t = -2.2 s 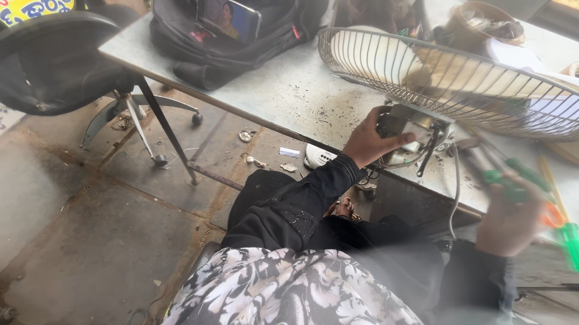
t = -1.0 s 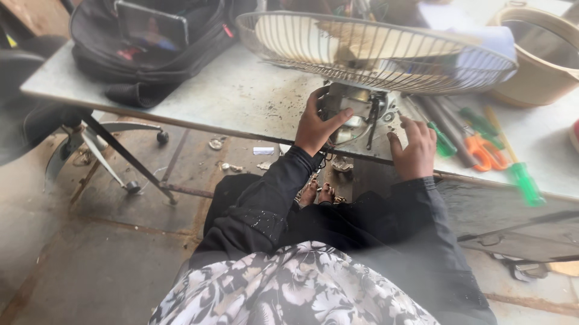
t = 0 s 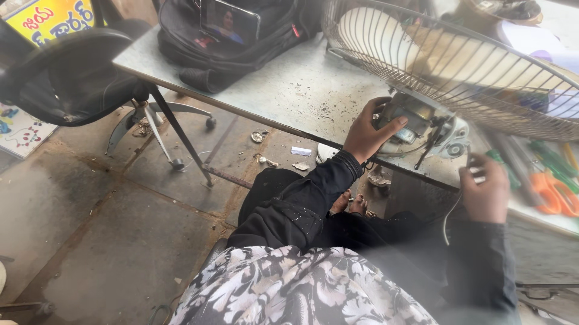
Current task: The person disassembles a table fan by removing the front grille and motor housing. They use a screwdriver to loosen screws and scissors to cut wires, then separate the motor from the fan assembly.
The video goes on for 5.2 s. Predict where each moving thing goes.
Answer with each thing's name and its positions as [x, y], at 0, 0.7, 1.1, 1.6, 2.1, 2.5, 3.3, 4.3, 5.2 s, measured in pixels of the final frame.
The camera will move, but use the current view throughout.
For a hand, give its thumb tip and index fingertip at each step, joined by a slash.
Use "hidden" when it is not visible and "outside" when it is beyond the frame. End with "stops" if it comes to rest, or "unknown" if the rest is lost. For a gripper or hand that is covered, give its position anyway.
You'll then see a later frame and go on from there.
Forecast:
grey power cord: [452, 209] [452, 204] [415, 145] [416, 150] [392, 149] [402, 152] [372, 138] [343, 126] [393, 152]
left hand: [404, 122]/[390, 101] [400, 125]/[379, 98] [414, 161]/[410, 141] [411, 160]/[408, 153] [379, 159]/[376, 154] [409, 162]/[407, 144] [359, 141]/[356, 135] [325, 130]/[319, 122] [391, 163]/[383, 157]
right hand: [462, 168]/[473, 156] [450, 145]/[452, 137] [453, 140]/[452, 132] [457, 137]/[455, 130] [462, 136]/[456, 134] [461, 136]/[457, 134] [461, 138]/[456, 134] [456, 136]/[452, 135] [416, 142]/[456, 114]

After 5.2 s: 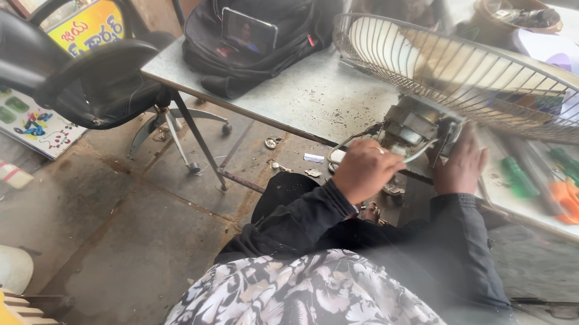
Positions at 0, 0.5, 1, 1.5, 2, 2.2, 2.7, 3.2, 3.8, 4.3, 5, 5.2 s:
table fan head with wire grille and motor: [441, 83] [454, 90] [450, 84] [445, 84] [447, 84] [449, 85] [464, 90] [458, 88] [456, 89] [454, 89] [445, 89] [446, 91]
small black capacitor: [361, 165] [361, 165] [361, 165] [361, 165] [361, 165] [361, 165] [361, 165] [365, 175] [356, 135] [346, 145] [358, 180] [359, 196]
grey power cord: [407, 159] [332, 150] [334, 148] [334, 148] [334, 148] [334, 148] [326, 141] [359, 146] [371, 134] [368, 137] [365, 152] [365, 154]
left hand: [404, 169]/[396, 164] [309, 154]/[311, 148] [397, 207]/[396, 173] [428, 211]/[422, 182] [438, 195]/[427, 182] [439, 187]/[427, 178] [368, 224]/[366, 210] [375, 174]/[370, 171] [360, 132]/[363, 126] [353, 147]/[354, 140] [354, 178]/[356, 173] [355, 194]/[360, 186]

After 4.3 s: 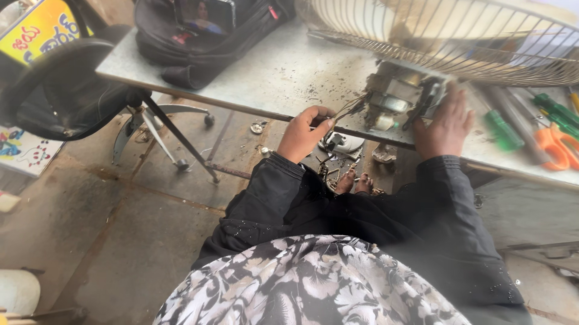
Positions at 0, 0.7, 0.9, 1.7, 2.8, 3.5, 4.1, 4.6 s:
orange-handled scissors: [548, 138] [548, 138] [548, 138] [570, 157] outside [402, 201] [379, 178] [379, 180]
small black capacitor: [320, 122] [341, 157] [344, 173] [330, 151] [286, 118] [315, 125] [347, 143] [346, 142]
grey power cord: [344, 110] [346, 126] [346, 128] stops
left hand: [331, 122]/[331, 115] [337, 154]/[339, 148] [341, 171]/[345, 161] [333, 153]/[333, 144] [295, 122]/[284, 107] [315, 137]/[307, 116] [350, 152]/[345, 136] [352, 152]/[344, 134]
right hand: [417, 122]/[455, 82] [416, 119]/[455, 82] [416, 122]/[457, 82] [516, 125]/[530, 109] [534, 177]/[548, 160] [404, 239]/[407, 211] [371, 211]/[385, 183] [371, 211]/[386, 191]

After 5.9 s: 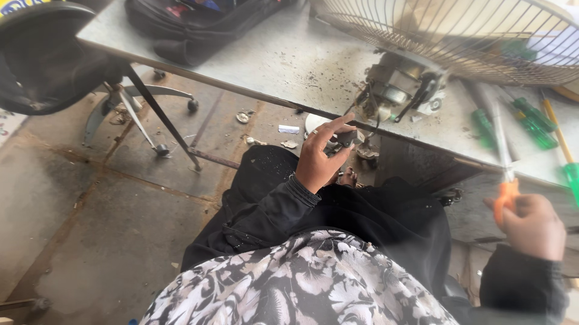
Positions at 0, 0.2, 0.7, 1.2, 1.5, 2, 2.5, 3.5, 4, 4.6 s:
orange-handled scissors: [507, 181] [497, 173] [476, 149] [513, 157] stops
small black capacitor: [348, 138] [356, 143] [378, 168] [405, 209] [448, 257] hidden hidden hidden hidden hidden
grey power cord: [350, 108] [350, 108] [350, 108] [350, 108] [350, 108] [350, 108] [350, 108] [350, 108] [373, 144] [343, 129]
left hand: [350, 147]/[351, 118] [354, 150]/[363, 126] [371, 164]/[371, 160] [402, 197]/[409, 192] [421, 222]/[432, 218] [432, 225]/[441, 223] [435, 195]/[444, 189] [380, 152]/[366, 131] [370, 149]/[381, 151] [355, 136]/[357, 123]
right hand: [497, 205]/[502, 204] [493, 194]/[510, 191] [480, 163]/[491, 159] [406, 227]/[416, 198] [443, 265]/[454, 257] outside outside [406, 204]/[413, 177] [367, 192]/[366, 180] [382, 188]/[385, 169]

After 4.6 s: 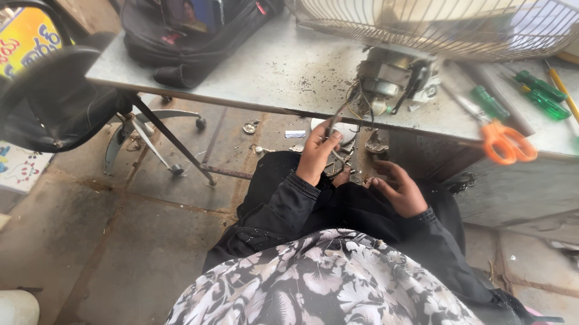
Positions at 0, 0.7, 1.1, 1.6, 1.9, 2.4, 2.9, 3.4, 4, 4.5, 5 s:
table fan head with wire grille and motor: [418, 34] [418, 34] [418, 34] [418, 34] [418, 34] [418, 34] [418, 34] [411, 28] [426, 29] [428, 40] [427, 64]
grey power cord: [331, 128] [343, 95] [336, 94] [331, 104] [332, 100] [319, 91] [323, 95] hidden hidden hidden [353, 188]
left hand: [338, 134]/[339, 120] [360, 101]/[345, 80] [348, 99]/[346, 85] [346, 114]/[340, 100] [349, 108]/[335, 103] [337, 96]/[332, 96] [341, 96]/[335, 89] [367, 118]/[347, 74] [387, 131]/[353, 90] [392, 154]/[376, 108] [372, 158]/[377, 140]
right hand: [374, 182]/[375, 163] [375, 179]/[377, 159] [378, 178]/[380, 160] [373, 180]/[375, 163] [373, 179]/[376, 162] [374, 177]/[377, 161] [373, 176]/[376, 160] [373, 176]/[375, 158] [395, 170]/[421, 138] [388, 173]/[428, 130] [390, 175]/[440, 131]

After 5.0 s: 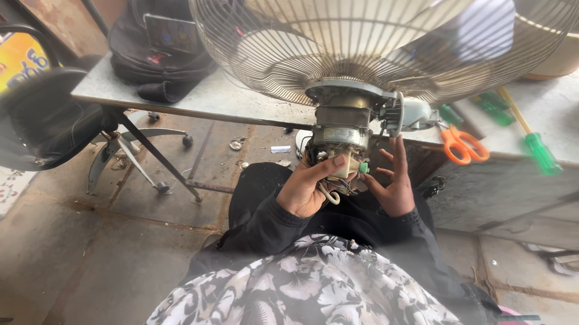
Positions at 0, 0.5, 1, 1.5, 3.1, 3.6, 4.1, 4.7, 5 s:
table fan head with wire grille and motor: [357, 70] [342, 104] [295, 134] [328, 115] [350, 83] [329, 87] [322, 92] [311, 94] [309, 95]
green-handled screwdriver: [449, 114] [449, 114] [449, 114] [449, 114] [449, 114] [459, 102] [468, 59] [380, 69] [350, 64]
grey power cord: [331, 195] [339, 227] [350, 229] [356, 175] [336, 172] [339, 172] stops
left hand: [337, 159]/[343, 144] [340, 174]/[360, 167] [340, 150]/[373, 152] [342, 104]/[377, 117] [362, 124]/[350, 62] [368, 123]/[352, 57] [367, 118]/[350, 59] stops
right hand: [362, 179]/[403, 137] [374, 176]/[407, 139] [370, 168]/[399, 144] [365, 164]/[380, 130] [456, 110]/[460, 100] [465, 115]/[482, 112] [564, 113]/[539, 102] [517, 82]/[488, 71] [485, 86]/[475, 65]

